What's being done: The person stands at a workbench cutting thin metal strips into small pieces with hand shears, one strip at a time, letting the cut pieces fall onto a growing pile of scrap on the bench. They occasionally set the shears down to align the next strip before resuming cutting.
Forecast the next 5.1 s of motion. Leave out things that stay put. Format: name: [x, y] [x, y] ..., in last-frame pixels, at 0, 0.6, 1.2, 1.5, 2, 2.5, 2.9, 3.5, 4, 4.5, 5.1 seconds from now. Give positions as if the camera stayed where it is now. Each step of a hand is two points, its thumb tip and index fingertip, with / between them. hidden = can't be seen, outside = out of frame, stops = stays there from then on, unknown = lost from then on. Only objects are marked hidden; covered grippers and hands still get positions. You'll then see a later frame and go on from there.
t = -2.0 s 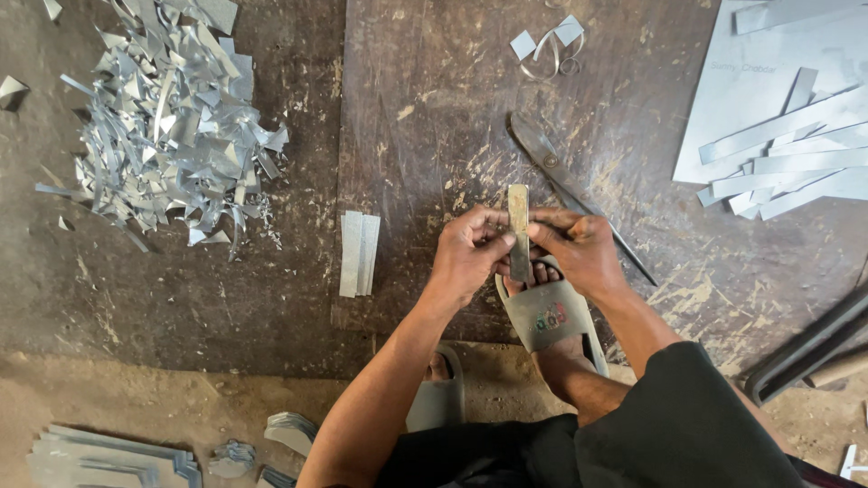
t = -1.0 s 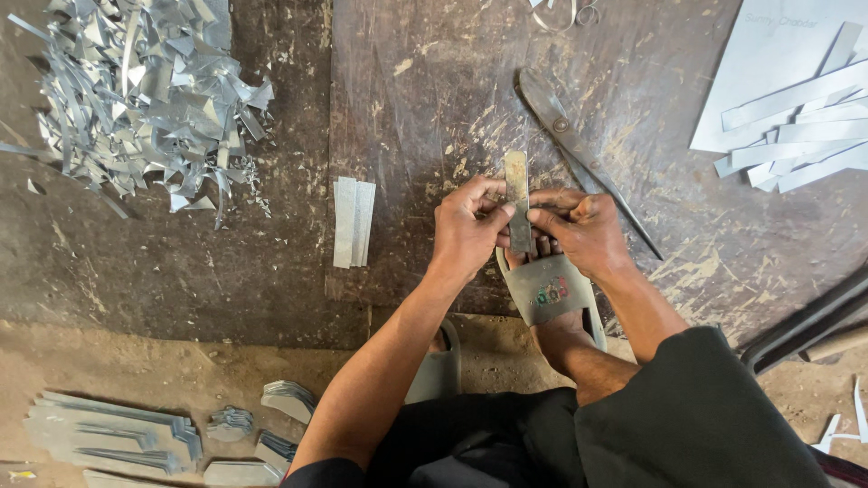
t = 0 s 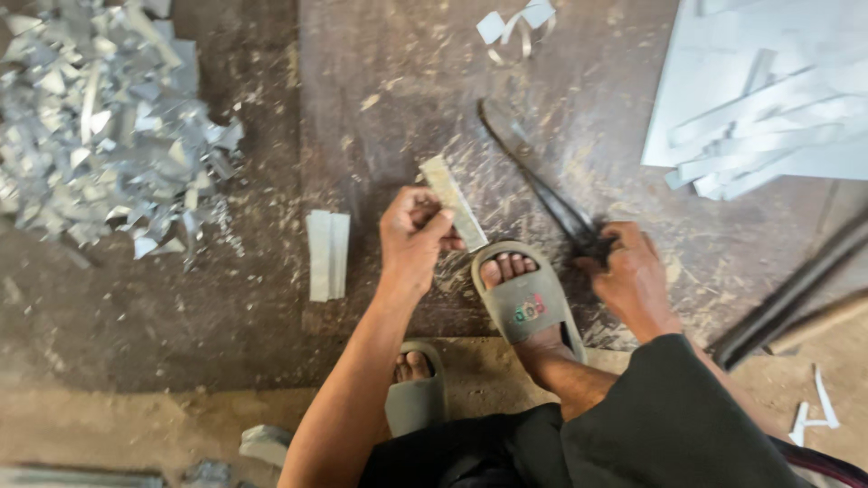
dark metal hand shears: [542, 187] [548, 203] [560, 195] [548, 221] [545, 221] [540, 219] [544, 222] [542, 214] [543, 207] [552, 207] [555, 207]
tarnished metal template strip: [454, 203] [445, 202] [457, 122] [467, 130] [465, 130] [468, 132] [467, 131] [464, 132] [488, 149] [507, 160] [510, 157]
left hand: [452, 210]/[443, 199] [440, 204]/[430, 200] [455, 130]/[441, 126] [463, 138]/[450, 131] [463, 138]/[449, 131] [463, 139]/[450, 131] [462, 139]/[449, 132] [465, 142]/[453, 136] [485, 154]/[472, 146] [498, 161]/[487, 153] [510, 164]/[498, 156]
right hand: [579, 257]/[602, 235] [568, 275]/[578, 294] [587, 271]/[580, 267] [582, 294]/[577, 284] [580, 292]/[572, 283] [577, 294]/[570, 288] [577, 291]/[571, 290] [578, 288]/[583, 290] [579, 284]/[579, 283] [576, 279]/[574, 277] [575, 274]/[574, 275]

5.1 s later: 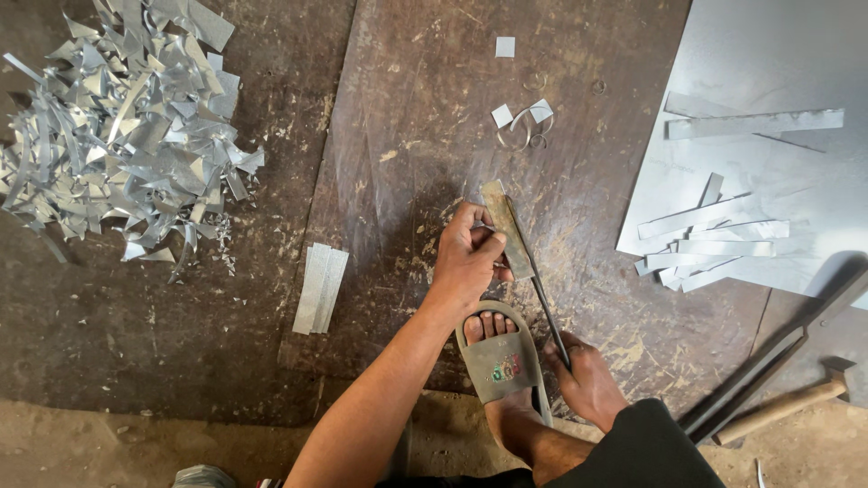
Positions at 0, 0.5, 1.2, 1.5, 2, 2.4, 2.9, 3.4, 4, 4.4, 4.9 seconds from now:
dark metal hand shears: [537, 281] [555, 222] [534, 286] [550, 296] stops
tarnished metal template strip: [507, 230] [536, 167] [300, 257] [290, 268] [395, 310] [422, 291] [415, 278] [492, 250] [437, 247] stops
long silver metal strip: [754, 123] [754, 123] [754, 123] [754, 123] [754, 123] [754, 123] [753, 187] [527, 257] [490, 265] stops
left hand: [506, 237]/[497, 228] [533, 168]/[524, 161] [306, 272]/[296, 277] [288, 275]/[290, 279] [392, 318]/[388, 323] [418, 298]/[415, 295] [416, 283]/[408, 270] [488, 243]/[478, 202] [428, 243]/[417, 231] [420, 243]/[397, 232] [420, 243]/[398, 232]
right hand: [550, 346]/[548, 347] [552, 277]/[562, 301] [538, 313]/[548, 296] [484, 311]/[490, 302] [613, 271]/[617, 269] [706, 168]/[706, 179] [698, 144]/[704, 146] [510, 214]/[508, 210] [469, 257]/[475, 238] [463, 270]/[464, 255] [461, 268]/[463, 254]

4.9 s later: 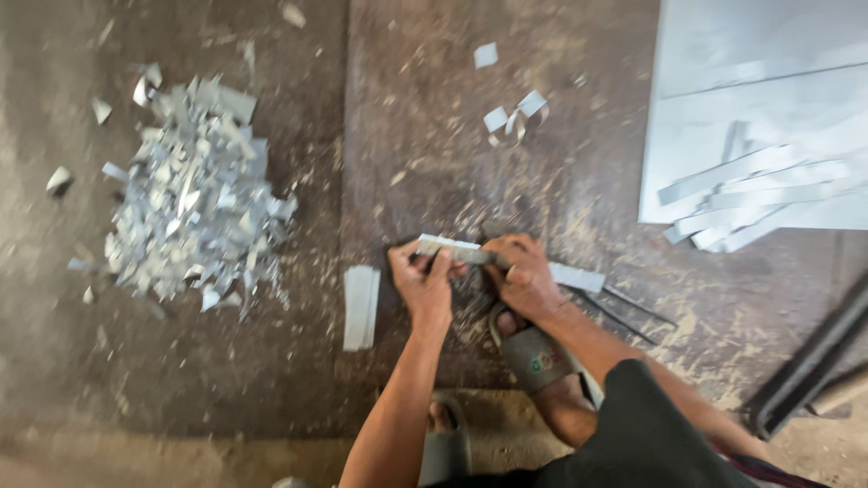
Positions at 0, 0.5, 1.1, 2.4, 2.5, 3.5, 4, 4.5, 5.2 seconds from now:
dark metal hand shears: [580, 293] [580, 293] [580, 293] [584, 300] [580, 297] [552, 259] [560, 276] [524, 270] [541, 282]
tarnished metal template strip: [457, 251] [458, 251] [478, 251] [425, 232] [434, 220] [466, 215] [463, 228] [511, 289] [521, 265]
long silver metal strip: [513, 263] [512, 260] [539, 266] [473, 202] [485, 186] [529, 176] [466, 226] hidden hidden
left hand: [445, 251]/[423, 244] [441, 247]/[424, 245] [464, 249]/[442, 236] [416, 232]/[411, 227] [421, 224]/[417, 219] [454, 222]/[447, 216] [456, 230]/[451, 221] [508, 290]/[514, 280] [514, 271]/[507, 252]
right hand: [489, 267]/[487, 254] [499, 264]/[491, 253] [509, 262]/[513, 262] [620, 348]/[623, 348] [619, 343]/[621, 344] [583, 323]/[593, 332] [586, 318]/[610, 309] [527, 303]/[528, 290] [534, 280]/[537, 279]

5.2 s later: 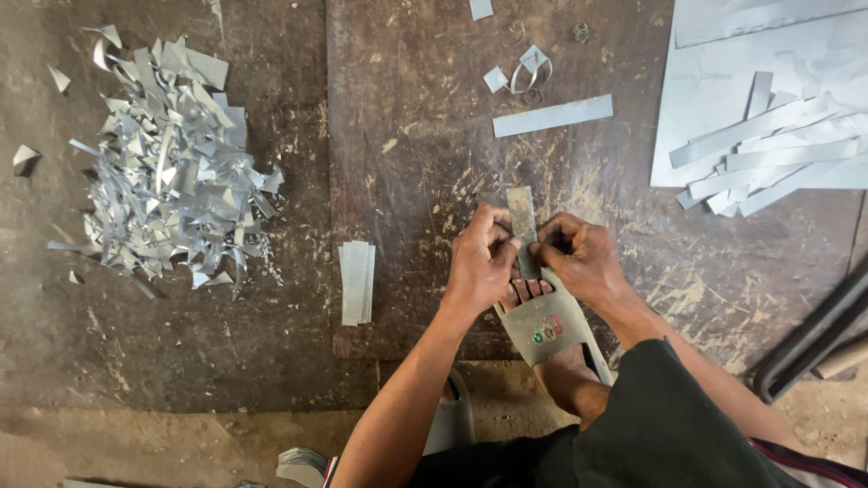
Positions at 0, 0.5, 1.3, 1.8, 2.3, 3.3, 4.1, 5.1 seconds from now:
dark metal hand shears: [543, 250] [552, 256] [548, 254] [543, 246] [537, 247] [523, 231] [535, 207] [558, 243]
tarnished metal template strip: [523, 233] [465, 207] [444, 188] [457, 171] [458, 173] [473, 179] [518, 170] [330, 263]
left hand: [516, 240]/[509, 220] [464, 220]/[453, 202] [444, 195]/[432, 187] [454, 181]/[440, 169] [455, 184]/[440, 171] [471, 190]/[458, 175] [515, 176]/[502, 161] [339, 275]/[332, 284]
right hand: [537, 249]/[540, 247] [629, 330]/[635, 318] [605, 314]/[611, 313] [602, 315]/[597, 317] [602, 315]/[608, 317] [588, 303]/[590, 302] [581, 266]/[582, 270] [579, 138]/[594, 128]

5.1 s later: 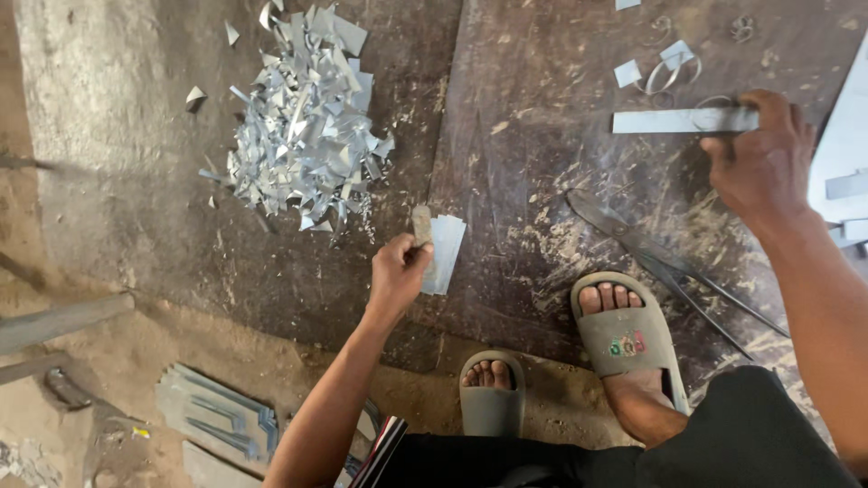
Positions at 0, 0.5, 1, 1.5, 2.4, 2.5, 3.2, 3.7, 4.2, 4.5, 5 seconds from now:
dark metal hand shears: [662, 264] [662, 264] [662, 264] [662, 264] [662, 264] [662, 264] [662, 264] [662, 264] [662, 264] [659, 270] [615, 235]
tarnished metal template strip: [422, 233] [474, 225] [564, 226] [593, 199] [596, 205] [595, 205] [598, 209] [599, 215] [579, 210] [544, 188] [525, 177]
long silver metal strip: hidden [471, 226] [435, 251] stops
shorter silver metal strip offcut: [685, 121] [687, 164] [724, 158] [670, 184] [618, 212] [617, 211] [619, 217] [619, 221] [603, 212] [563, 186] [522, 175]
left hand: [428, 246]/[420, 254] [469, 222]/[464, 219] [567, 200]/[572, 203] [589, 179]/[591, 176] [578, 195]/[552, 178] [577, 195]/[552, 180] [577, 199]/[553, 186] [583, 201]/[556, 185] [595, 217]/[603, 200] [561, 187]/[562, 170] [547, 156]/[546, 143]
right hand: [712, 149]/[735, 140] [716, 192]/[723, 192] [755, 189]/[758, 193] [702, 221]/[706, 217] [632, 245]/[654, 214] [631, 246]/[654, 216] [638, 250]/[646, 227] [641, 248]/[648, 236] [671, 276]/[700, 251] [715, 349]/[736, 352] [606, 282]/[620, 285]

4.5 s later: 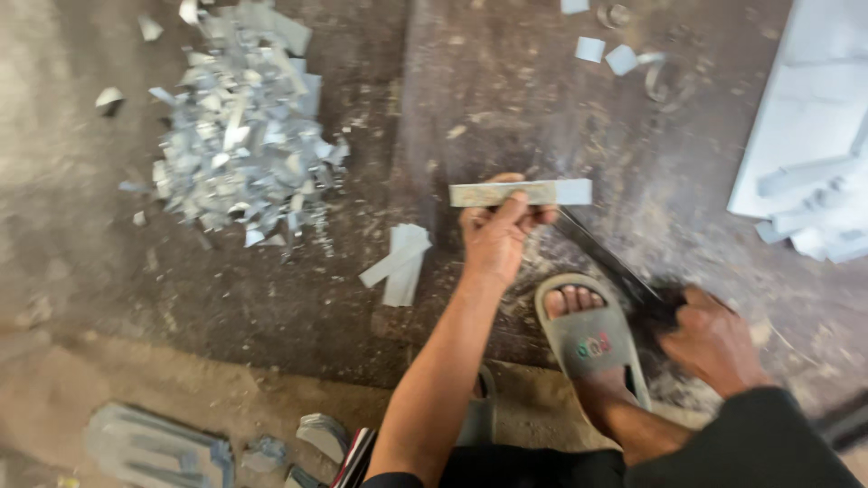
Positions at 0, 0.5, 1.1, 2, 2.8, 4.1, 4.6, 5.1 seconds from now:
dark metal hand shears: [617, 271] [570, 239] [625, 236] [616, 229] [599, 263] [603, 255] [651, 235] [627, 279]
tarnished metal template strip: [503, 194] [485, 184] [509, 157] [534, 167] [595, 260] [524, 214] [514, 195] [540, 183]
shorter silver metal strip offcut: [523, 192] [492, 178] [529, 149] [537, 165] hidden hidden hidden hidden
left hand: [520, 192]/[520, 175] [506, 163]/[504, 149] [525, 151]/[519, 135] [551, 164]/[545, 148] [593, 275]/[604, 227] [518, 217]/[515, 196] [510, 200]/[505, 182] [533, 188]/[525, 170]
right hand: [666, 338]/[684, 340] [564, 280]/[577, 282] [647, 315]/[638, 308] [631, 309]/[635, 316] [605, 264]/[609, 265] [642, 343]/[639, 337] [654, 316]/[669, 335] [673, 378]/[664, 357]

